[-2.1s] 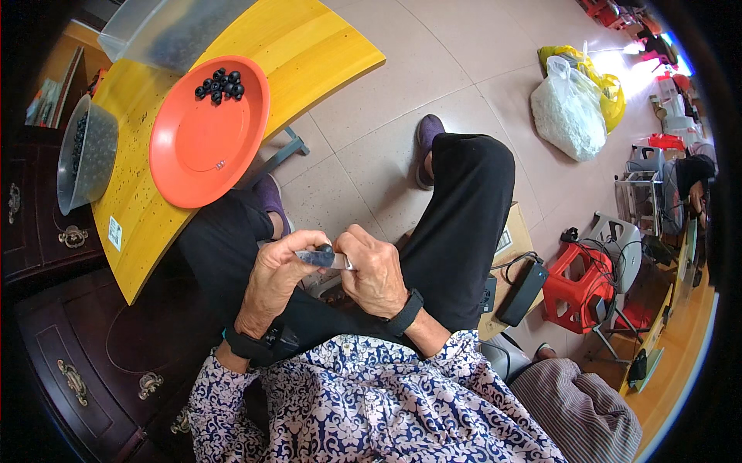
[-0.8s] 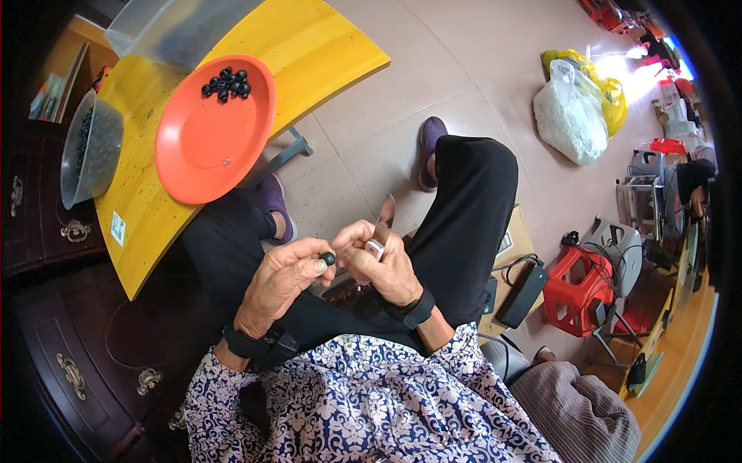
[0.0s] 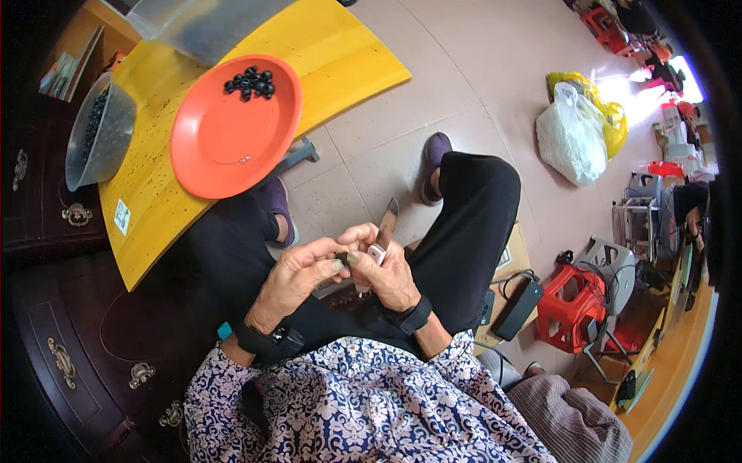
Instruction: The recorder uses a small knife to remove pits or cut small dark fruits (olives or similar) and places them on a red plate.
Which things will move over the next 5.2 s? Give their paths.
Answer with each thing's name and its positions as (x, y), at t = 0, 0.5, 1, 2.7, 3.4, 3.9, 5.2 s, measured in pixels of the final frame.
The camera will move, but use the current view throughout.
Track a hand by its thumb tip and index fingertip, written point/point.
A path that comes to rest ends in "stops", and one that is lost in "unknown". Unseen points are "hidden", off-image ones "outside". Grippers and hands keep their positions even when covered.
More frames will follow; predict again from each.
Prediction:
small knife with pale handle: (383, 237) (390, 234) (384, 231) (388, 230) (382, 242) (387, 236) (363, 258)
small dark fruit: (343, 258) (123, 159) hidden hidden hidden hidden hidden
small dark fruit: hidden hidden hidden (325, 242) (336, 248) stops
left hand: (340, 262)/(353, 255) (114, 175)/(120, 157) (207, 127)/(211, 119) (312, 245)/(320, 225) (334, 256)/(342, 237) (336, 259)/(337, 239) (332, 250)/(343, 239)
right hand: (351, 247)/(343, 240) (363, 241)/(358, 240) (360, 243)/(354, 240) (357, 240)/(348, 240) (349, 251)/(343, 255) (351, 246)/(346, 248) (360, 257)/(358, 256)

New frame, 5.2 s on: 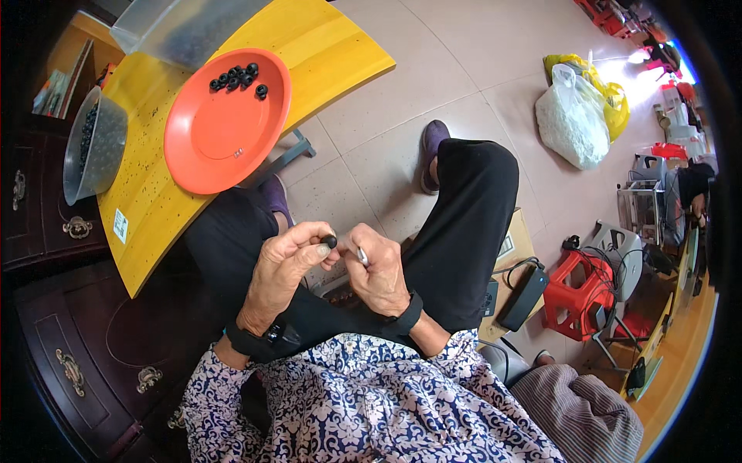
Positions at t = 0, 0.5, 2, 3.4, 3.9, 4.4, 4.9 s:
small knife with pale handle: (355, 251) (339, 260) (381, 231) (381, 225) (379, 225) stops
small dark fruit: (329, 242) (330, 248) (323, 259) (246, 229) hidden hidden hidden
small dark fruit: (262, 91) (262, 91) (262, 91) (262, 91) (262, 91) (264, 90) (261, 183)
left hand: (322, 245)/(333, 233) (327, 257)/(335, 243) (317, 264)/(327, 254) (239, 241)/(244, 226) (116, 116)/(124, 106) (259, 100)/(263, 85) (257, 185)/(271, 179)
right hand: (352, 251)/(350, 249) (348, 259)/(345, 252) (359, 239)/(348, 241) (355, 237)/(356, 246) stops

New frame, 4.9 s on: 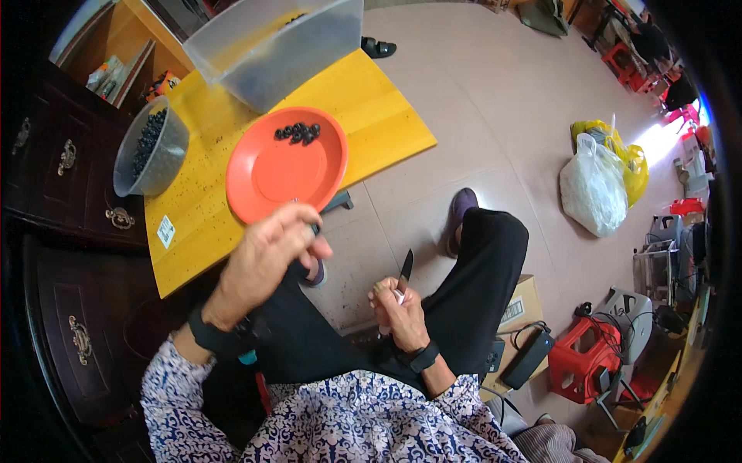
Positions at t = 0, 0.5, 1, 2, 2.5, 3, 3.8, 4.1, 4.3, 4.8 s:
small knife with pale handle: (402, 282) (403, 281) (407, 285) (363, 302) (400, 286) (408, 284) stops
small dark fruit: (314, 229) (366, 285) (364, 284) (357, 289) (360, 292) (365, 292) stops
left hand: (310, 230)/(321, 226) (363, 291)/(368, 280) (362, 290)/(362, 280) (351, 296)/(359, 283) (355, 299)/(361, 285) (359, 300)/(366, 284) (362, 296)/(366, 283) (367, 297)/(371, 284) stops
right hand: (380, 285)/(376, 299) (372, 287)/(367, 289) (376, 287)/(369, 285) (369, 300)/(368, 293) (369, 291)/(365, 290) (376, 287)/(369, 297) (375, 290)/(370, 294) (375, 287)/(373, 296) (377, 288)/(374, 296) (382, 287)/(376, 296)

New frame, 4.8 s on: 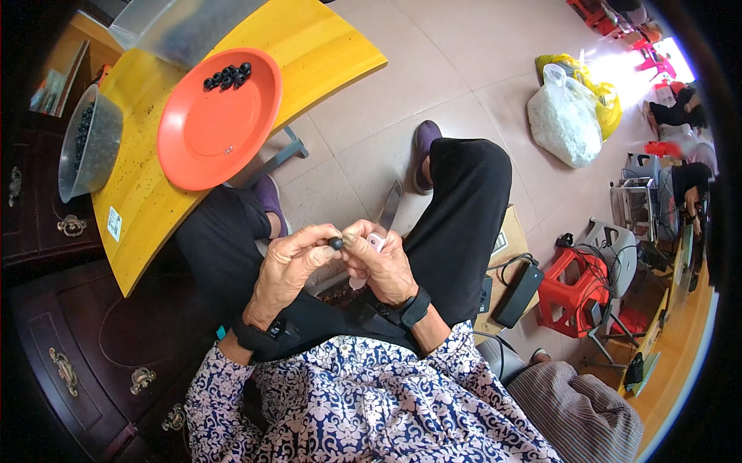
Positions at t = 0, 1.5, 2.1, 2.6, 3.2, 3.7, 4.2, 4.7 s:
small knife with pale handle: (383, 225) (393, 227) (340, 252) (336, 253) (334, 256) (375, 227) (362, 225) (370, 225)
small dark fruit: (335, 243) (349, 237) (326, 239) (326, 243) (325, 246) (324, 249) (309, 249) hidden
left hand: (331, 250)/(339, 236) (342, 242)/(352, 232) (316, 243)/(330, 234) (324, 254)/(330, 239) (323, 256)/(331, 245) (319, 255)/(329, 244) (302, 254)/(314, 241) (67, 130)/(72, 122)
right hand: (348, 234)/(343, 246) (364, 231)/(357, 247) (347, 251)/(344, 240) (341, 252)/(341, 238) (340, 250)/(340, 237) (345, 234)/(342, 245) (339, 237)/(336, 243) (349, 234)/(346, 242)

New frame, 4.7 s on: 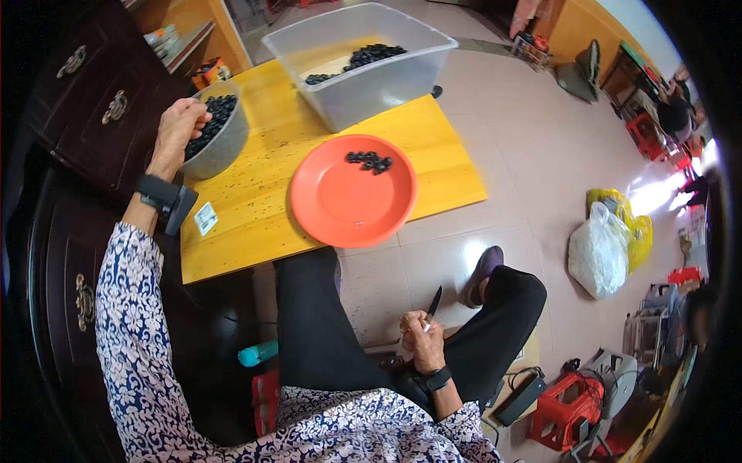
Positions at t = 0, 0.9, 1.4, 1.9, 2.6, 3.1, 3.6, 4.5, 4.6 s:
small knife with pale handle: (430, 314) (432, 315) (430, 314) (435, 316) (438, 319) (442, 320) (443, 319) (408, 327) (407, 326)
small dark fruit: hidden hidden (356, 175) (373, 303) (397, 320) (402, 318) stops
left hand: (212, 106)/(216, 101) (357, 189)/(367, 178) (351, 182)/(358, 171) (368, 311)/(375, 300) (395, 326)/(401, 316) (399, 324)/(404, 312) stops

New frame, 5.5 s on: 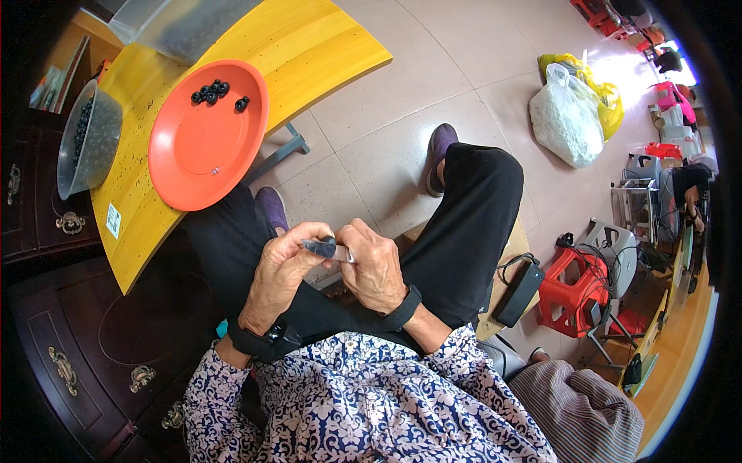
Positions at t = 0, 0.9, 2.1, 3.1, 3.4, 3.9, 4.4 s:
small knife with pale handle: (336, 252) (379, 234) (379, 218) (346, 233) (372, 233) (378, 225) (386, 222)
small dark fruit: (241, 104) (241, 104) (245, 105) (314, 210) (332, 236) (336, 235) (341, 234)
left hand: (326, 245)/(334, 240) (328, 250)/(343, 242) (224, 100)/(225, 95) (308, 241)/(314, 244) (327, 242)/(335, 238) (334, 243)/(339, 228) (337, 242)/(345, 230)
right hand: (344, 251)/(341, 242) (340, 250)/(335, 235) (354, 229)/(348, 234) (324, 246)/(323, 251) (342, 236)/(337, 243) (346, 231)/(343, 238) (352, 229)/(350, 240)

